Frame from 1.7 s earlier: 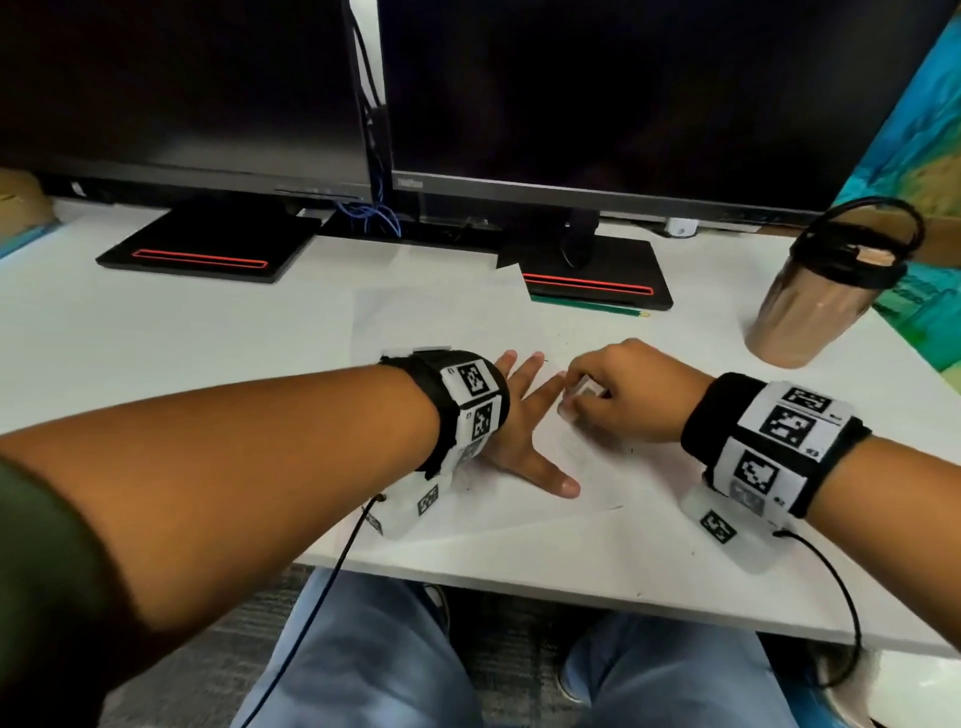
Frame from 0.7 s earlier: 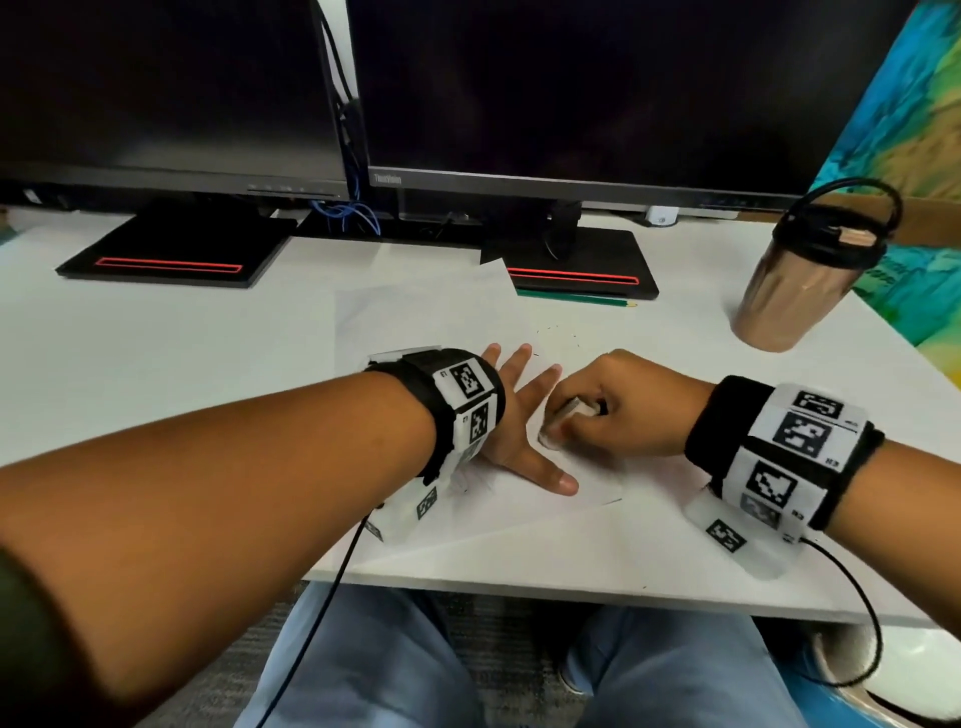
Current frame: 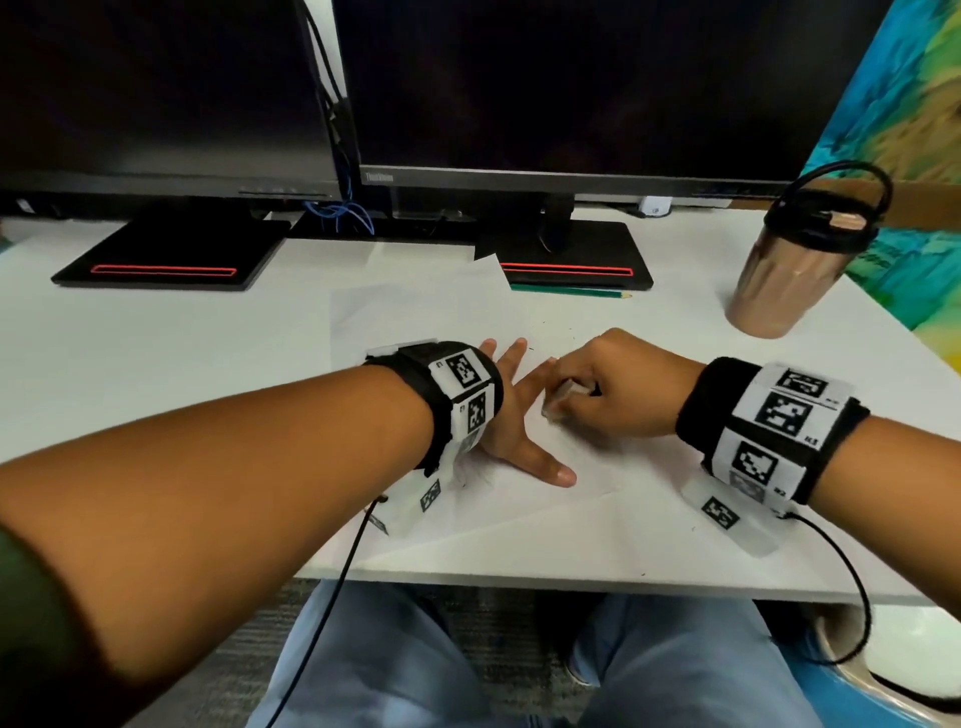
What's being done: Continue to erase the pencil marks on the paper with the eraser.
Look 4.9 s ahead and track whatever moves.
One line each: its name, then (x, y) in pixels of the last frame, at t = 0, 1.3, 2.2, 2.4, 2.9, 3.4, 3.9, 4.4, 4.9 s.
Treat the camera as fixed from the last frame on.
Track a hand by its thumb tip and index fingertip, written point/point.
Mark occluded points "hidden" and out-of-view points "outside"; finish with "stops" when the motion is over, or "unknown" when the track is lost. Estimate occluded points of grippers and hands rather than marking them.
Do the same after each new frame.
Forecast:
small white eraser: (560, 396) (574, 394) (579, 421) (577, 406) (577, 410) (574, 381) (572, 388) (581, 400) (584, 411)
right hand: (553, 404)/(545, 411) (559, 411)/(558, 415) (556, 443)/(556, 444) (560, 424)/(557, 429) (558, 429)/(555, 433) (560, 393)/(549, 393) (553, 412)/(550, 406) (565, 422)/(560, 426) (565, 435)/(560, 438)

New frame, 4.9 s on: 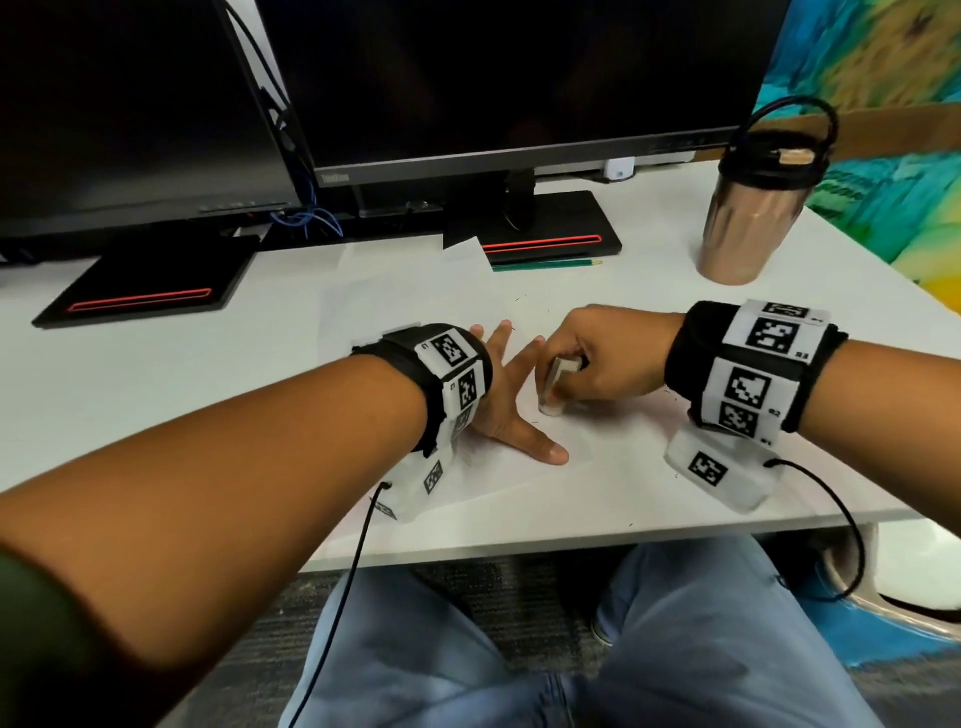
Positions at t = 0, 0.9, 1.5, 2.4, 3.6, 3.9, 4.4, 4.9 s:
small white eraser: (559, 378) (548, 340) (538, 374) (557, 386) (508, 374) (505, 379) (493, 382) (491, 380)
left hand: (559, 461)/(536, 338) (553, 466)/(531, 329) (546, 461)/(531, 341) (548, 469)/(522, 334) (516, 459)/(502, 330) (516, 457)/(501, 332) (517, 454)/(494, 344) (516, 454)/(498, 342)
right hand: (543, 404)/(539, 407) (536, 357)/(526, 360) (524, 399)/(523, 399) (546, 411)/(541, 414) (498, 388)/(499, 392) (496, 391)/(494, 396) (486, 391)/(482, 402) (486, 387)/(489, 395)

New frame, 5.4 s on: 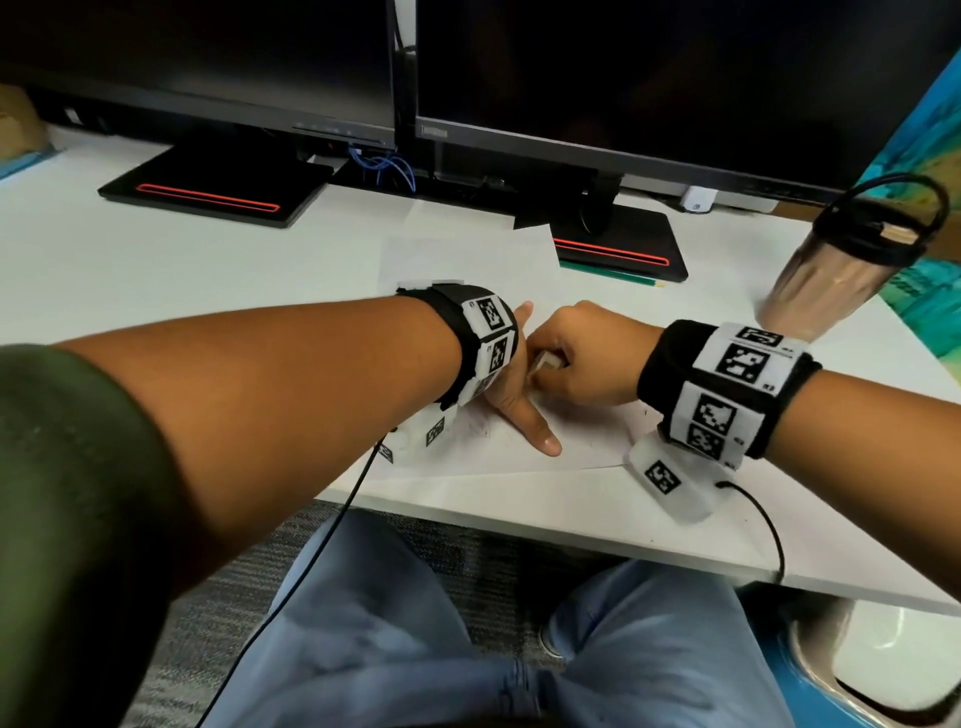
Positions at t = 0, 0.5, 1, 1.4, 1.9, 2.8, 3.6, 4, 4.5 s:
small white eraser: (544, 363) (553, 368) (563, 367) (566, 378) (595, 342) (566, 402) (573, 402) (583, 395) (587, 404)
left hand: (550, 444)/(547, 345) (549, 447)/(550, 336) (550, 447)/(555, 324) (550, 448)/(554, 326) (574, 458)/(579, 320) (557, 462)/(573, 341) (558, 464)/(575, 341) (558, 464)/(574, 336) (560, 463)/(578, 329)
right hand: (535, 372)/(527, 378) (541, 379)/(535, 385) (548, 382)/(544, 386) (551, 391)/(544, 401) (575, 355)/(567, 356) (561, 407)/(555, 418) (564, 409)/(563, 417) (568, 407)/(555, 425) (572, 414)/(556, 429)

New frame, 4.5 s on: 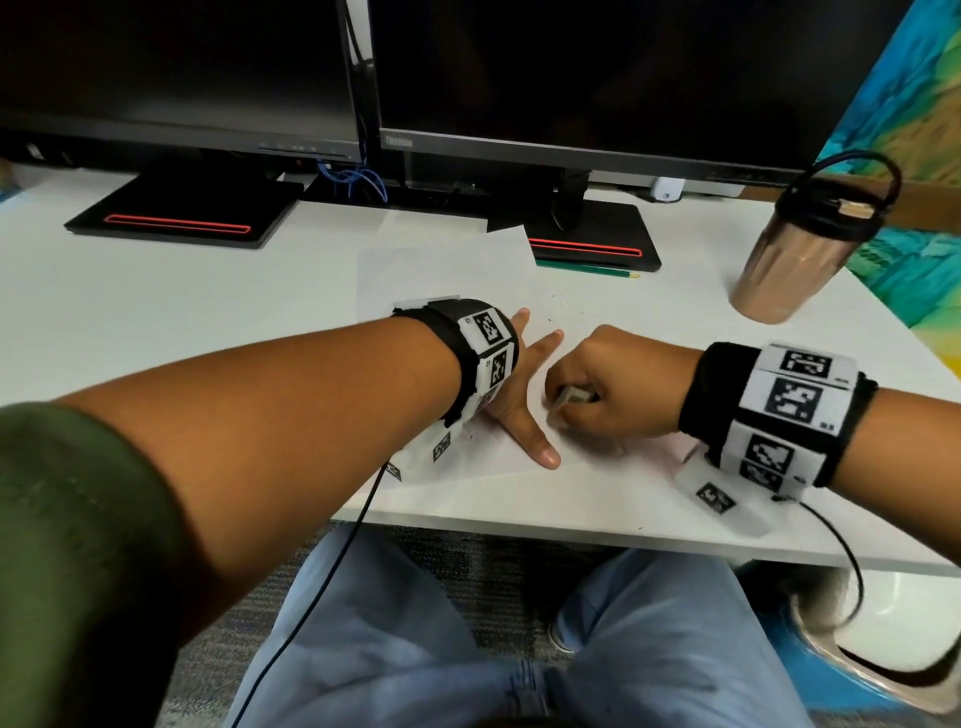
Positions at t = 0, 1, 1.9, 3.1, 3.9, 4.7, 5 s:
small white eraser: (568, 399) (587, 391) (572, 403) (583, 319) (529, 361) (524, 357) (530, 361)
left hand: (547, 459)/(556, 325) (547, 464)/(557, 328) (455, 468)/(469, 332) (505, 439)/(486, 328) (527, 444)/(525, 329) (526, 444)/(516, 322) (527, 446)/(520, 320)
right hand: (554, 410)/(539, 426) (570, 405)/(565, 411) (566, 396)/(558, 407) (568, 324)/(574, 331) (513, 368)/(504, 372) (506, 365)/(511, 373) (515, 367)/(521, 378)

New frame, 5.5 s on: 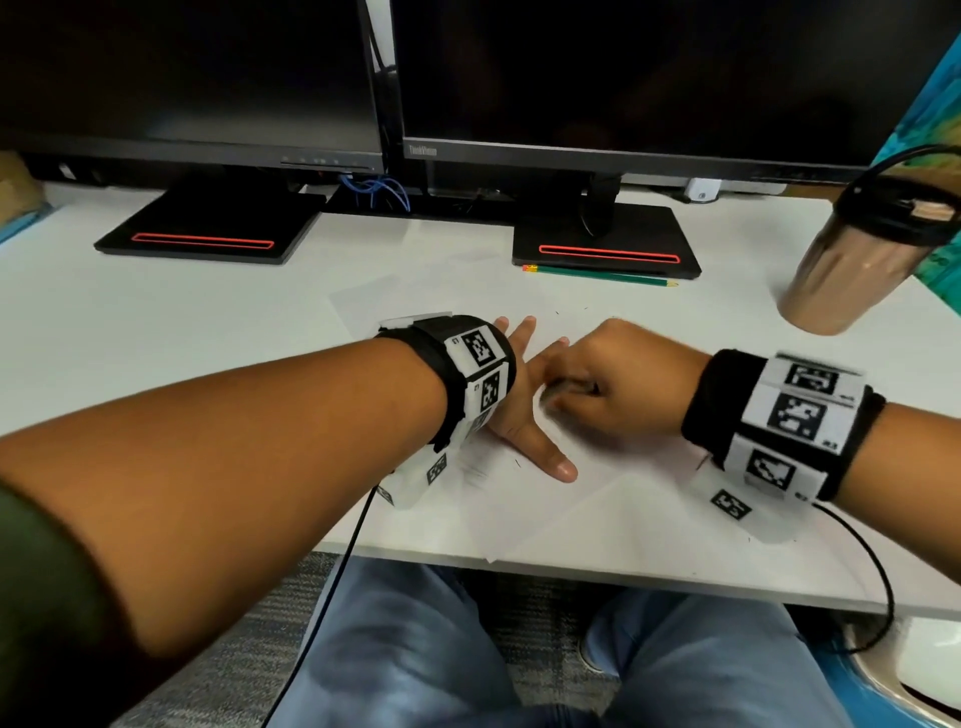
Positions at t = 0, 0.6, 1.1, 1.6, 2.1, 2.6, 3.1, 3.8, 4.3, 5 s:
small white eraser: (563, 389) (564, 406) (576, 391) (585, 382) (590, 382) (597, 391) (606, 351) (601, 386) (598, 411) (603, 433)
left hand: (566, 472)/(562, 343) (564, 471)/(560, 341) (565, 472)/(561, 337) (565, 473)/(562, 335) (565, 473)/(562, 333) (563, 475)/(560, 335) (582, 470)/(579, 330) (583, 481)/(585, 347) (582, 481)/(584, 351) (583, 483)/(586, 343)
right hand: (549, 393)/(546, 400) (551, 415)/(548, 425) (561, 395)/(564, 404) (568, 387)/(566, 397) (571, 390)/(578, 394) (575, 399)/(580, 405) (588, 363)/(579, 366) (585, 404)/(585, 407) (585, 422)/(583, 429) (592, 435)/(607, 441)

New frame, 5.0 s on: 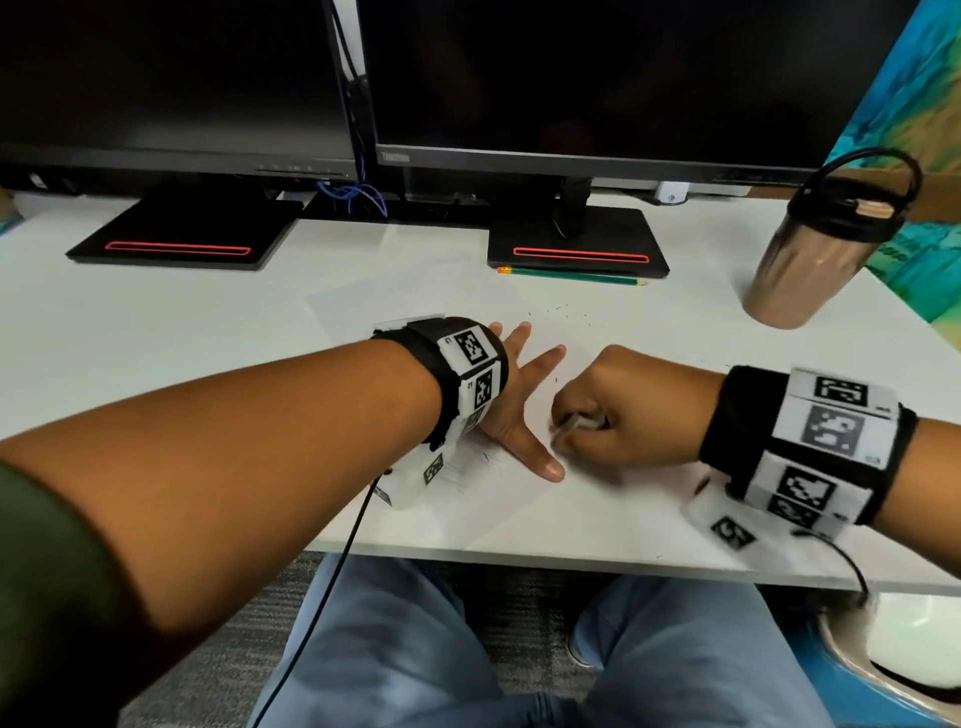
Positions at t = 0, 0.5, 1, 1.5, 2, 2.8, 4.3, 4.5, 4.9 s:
small white eraser: (572, 426) (581, 356) (574, 395) (573, 395) (589, 389) (567, 385) (583, 386) (586, 411) (622, 334)
left hand: (554, 476)/(557, 342) (563, 456)/(555, 327) (562, 464)/(557, 341) (563, 463)/(558, 340) (566, 465)/(559, 337) (565, 464)/(561, 337) (564, 464)/(558, 338) (565, 465)/(559, 337) (552, 428)/(529, 304)
right hand: (561, 429)/(576, 435) (565, 368)/(556, 367) (560, 403)/(546, 411) (559, 399)/(582, 419) (575, 393)/(598, 406) (551, 387)/(535, 389) (561, 391)/(558, 398) (564, 414)/(564, 423) (615, 342)/(601, 345)

